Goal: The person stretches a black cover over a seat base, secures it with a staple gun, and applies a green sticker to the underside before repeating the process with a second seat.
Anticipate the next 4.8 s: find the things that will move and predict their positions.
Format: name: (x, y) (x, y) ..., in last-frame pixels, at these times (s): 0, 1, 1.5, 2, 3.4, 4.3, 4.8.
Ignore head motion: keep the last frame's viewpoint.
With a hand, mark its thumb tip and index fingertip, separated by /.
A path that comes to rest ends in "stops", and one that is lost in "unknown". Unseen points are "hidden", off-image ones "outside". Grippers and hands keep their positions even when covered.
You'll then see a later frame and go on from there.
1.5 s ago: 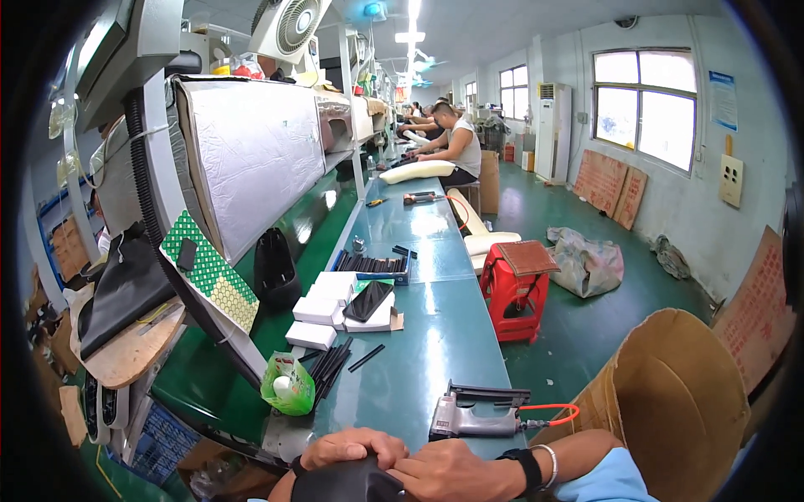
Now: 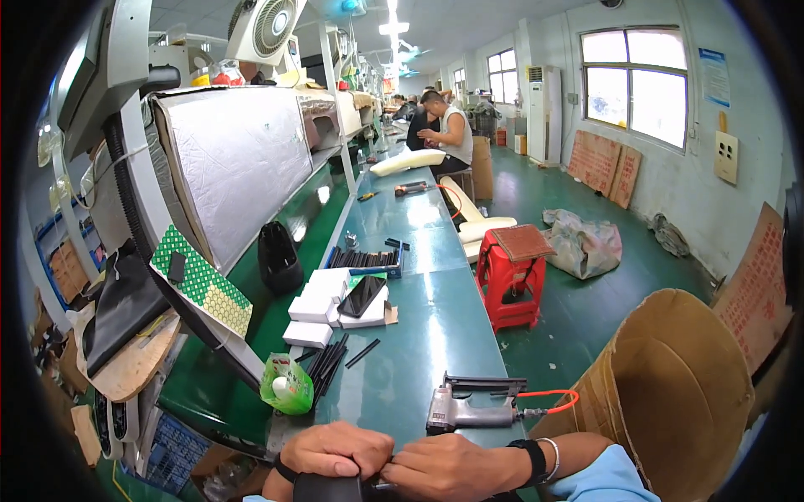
black covered seat: (342, 491) (352, 448) (355, 448) (375, 464) outside (395, 485) (406, 491)
left hand: (348, 469)/(359, 475) (356, 352)/(358, 391) (356, 350)/(344, 382) (360, 350)/(377, 357) (416, 476)/(388, 466) (394, 459)/(387, 433) outside/(395, 485)
right hand: (396, 485)/(406, 479) (374, 412)/(373, 391) (424, 408)/(409, 398) (418, 468)/(390, 470) (415, 480)/(404, 485) (381, 408)/(368, 424) (384, 447)/(386, 469)

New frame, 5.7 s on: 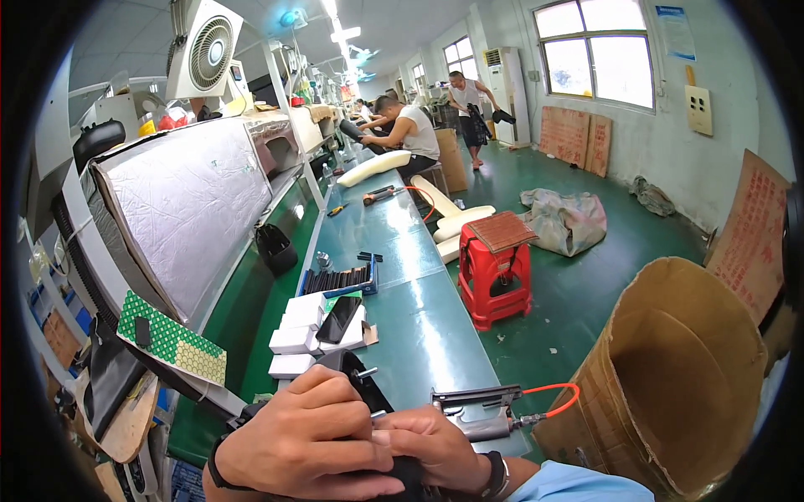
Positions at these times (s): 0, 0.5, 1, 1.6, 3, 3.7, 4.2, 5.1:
black covered seat: (371, 433) (379, 475) (362, 458) (364, 451) (333, 439) (343, 434) (354, 433) (382, 454)
left hand: (391, 488)/(387, 458) (395, 475)/(368, 467) outside/(371, 478) (378, 477)/(334, 471) (406, 486)/(367, 496) (427, 477)/(385, 493) (428, 473)/(397, 487) outside/(301, 497)
right hand: (382, 432)/(377, 456) (402, 481)/(424, 483) (368, 457)/(392, 478) (397, 492)/(407, 493) outside outside/(404, 499) outside outside

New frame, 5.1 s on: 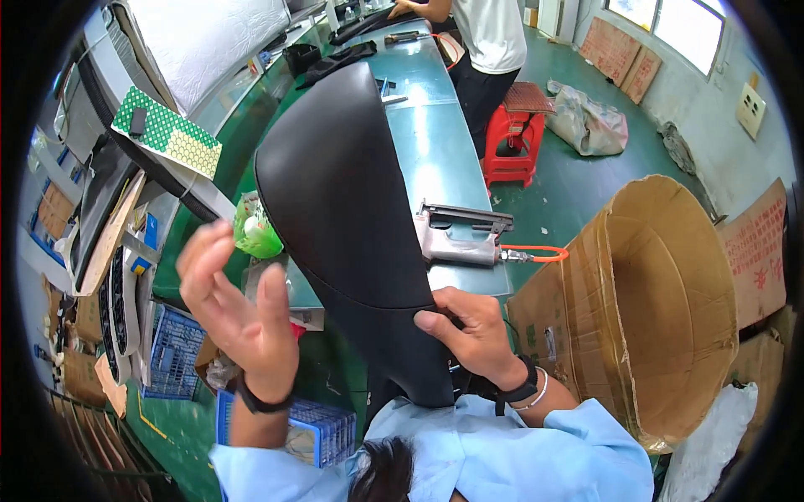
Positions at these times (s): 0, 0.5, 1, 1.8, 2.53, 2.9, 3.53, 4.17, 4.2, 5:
black covered seat: (354, 232) (320, 277) (271, 253) (393, 254) (381, 260) (380, 262) (375, 275) (365, 307) (364, 307) (430, 246)
silver pneumatic staple gun: (459, 240) (459, 240) (444, 240) (543, 271) (506, 285) (487, 307) (452, 342) (407, 373) (404, 374) (463, 329)
left hand: (309, 280)/(249, 249) (365, 352)/(295, 335) (245, 331)/(201, 267) (344, 287)/(374, 224) (356, 296)/(382, 230) (362, 296)/(383, 227) (373, 289)/(384, 224) (382, 278)/(383, 214) (381, 278)/(383, 213) (446, 189)/(437, 143)
right hand: (411, 322)/(420, 315) (403, 329)/(396, 306) (453, 262)/(448, 231) (533, 299)/(541, 295) (499, 310)/(508, 311) (475, 334)/(481, 315) (444, 370)/(455, 359) (409, 405)/(415, 383) (408, 404)/(414, 383) (460, 359)/(465, 336)

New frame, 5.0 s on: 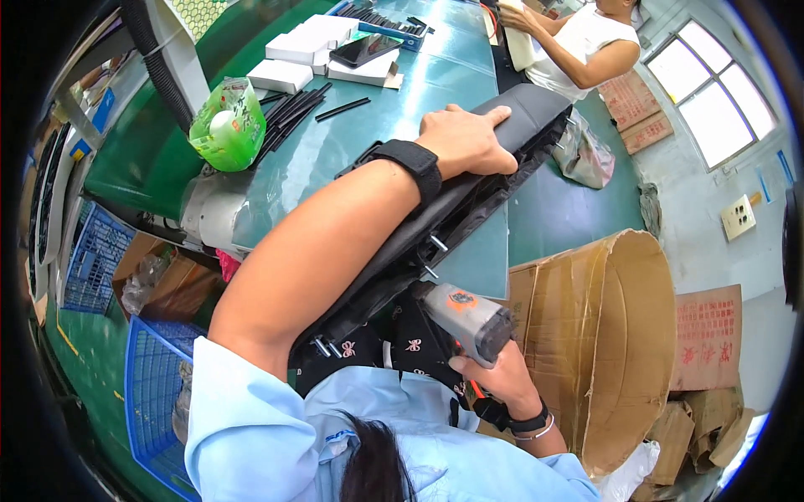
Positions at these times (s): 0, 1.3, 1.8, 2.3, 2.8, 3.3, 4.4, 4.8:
black covered seat: (446, 220) (424, 212) (462, 133) (450, 133) (422, 119) (342, 88) (230, 243) (232, 249)
silver pneumatic staple gun: (462, 329) (443, 361) (480, 352) (458, 338) (446, 344) (492, 322) (462, 334) (452, 334)
left hand: (499, 166)/(497, 112) (479, 133)/(473, 81) (498, 21)/outside (482, 13)/outside outside (251, 128)/(205, 79) (212, 312)/(216, 263) (234, 319)/(239, 270)
right hand: (450, 361)/(455, 333) (436, 399)/(436, 365) (474, 372)/(482, 341) (446, 372)/(450, 350) (438, 377)/(432, 373) (483, 345)/(472, 336) (457, 367)/(440, 361) (443, 371)/(429, 367)

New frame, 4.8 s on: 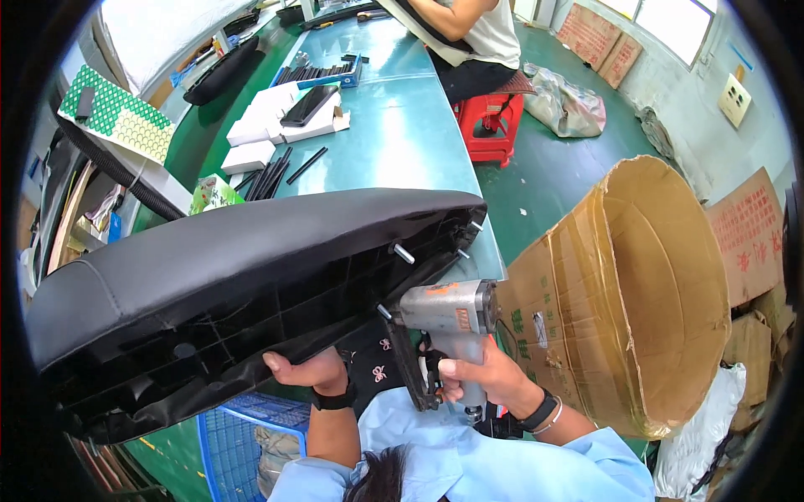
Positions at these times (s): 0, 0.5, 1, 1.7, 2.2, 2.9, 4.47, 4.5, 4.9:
black covered seat: (245, 307) (260, 319) (308, 295) (338, 291) (356, 281) (361, 280) (379, 172) (384, 168) (404, 159)
silver pneumatic staple gun: (447, 329) (452, 311) (468, 321) (455, 324) (454, 326) (439, 357) (507, 328) (503, 327) (487, 322)
left hand: (259, 361)/(257, 322) (134, 456)/(124, 420) (207, 413)/(205, 395) (273, 391)/(265, 382) (316, 381)/(300, 372) (336, 374)/(315, 368) (341, 171)/(321, 109) (345, 167)/(324, 105) (379, 157)/(348, 91)
right hand: (443, 365)/(437, 365) (448, 348)/(450, 347) (460, 356)/(465, 342) (448, 360)/(454, 346) (445, 372)/(450, 346) (432, 400)/(435, 364) (492, 370)/(499, 345) (493, 369)/(499, 343) (494, 352)/(494, 319)

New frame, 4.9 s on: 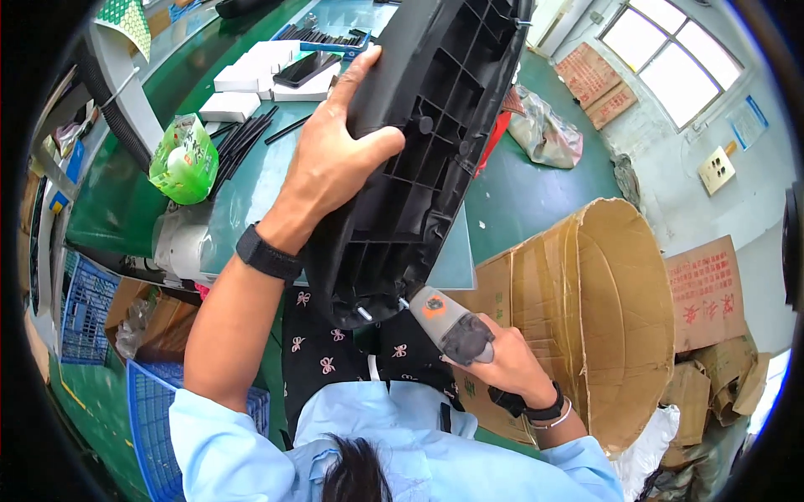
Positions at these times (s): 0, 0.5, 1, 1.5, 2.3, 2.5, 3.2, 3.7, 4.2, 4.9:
black covered seat: (415, 144) (392, 146) (346, 159) (335, 143) (369, 177) stops
silver pneumatic staple gun: (452, 329) (452, 336) (442, 355) (504, 332) (553, 212) (540, 206) (533, 227) (578, 211) (621, 255) (626, 199)
black strip of staples: (289, 128) (289, 128) (289, 128) (289, 128) (289, 128) (289, 128) (298, 130) (358, 55) (494, 200) hidden
left hand: (393, 134)/(375, 57) (359, 149)/(331, 63) (305, 180)/(244, 91) (287, 165)/(259, 93) (465, 274)/(445, 216) (462, 256)/(429, 214) (296, 143)/(291, 131) (364, 91)/(356, 84) (496, 254)/(479, 236) (554, 170)/(538, 165)
right hand: (457, 360)/(460, 326) (442, 376)/(443, 349) (433, 395)/(422, 376) (485, 370)/(479, 339) (546, 260)/(509, 209) (515, 252)/(495, 211) (524, 257)/(509, 241) (567, 251)/(542, 223) (617, 351)/(545, 247) (559, 261)/(550, 226)

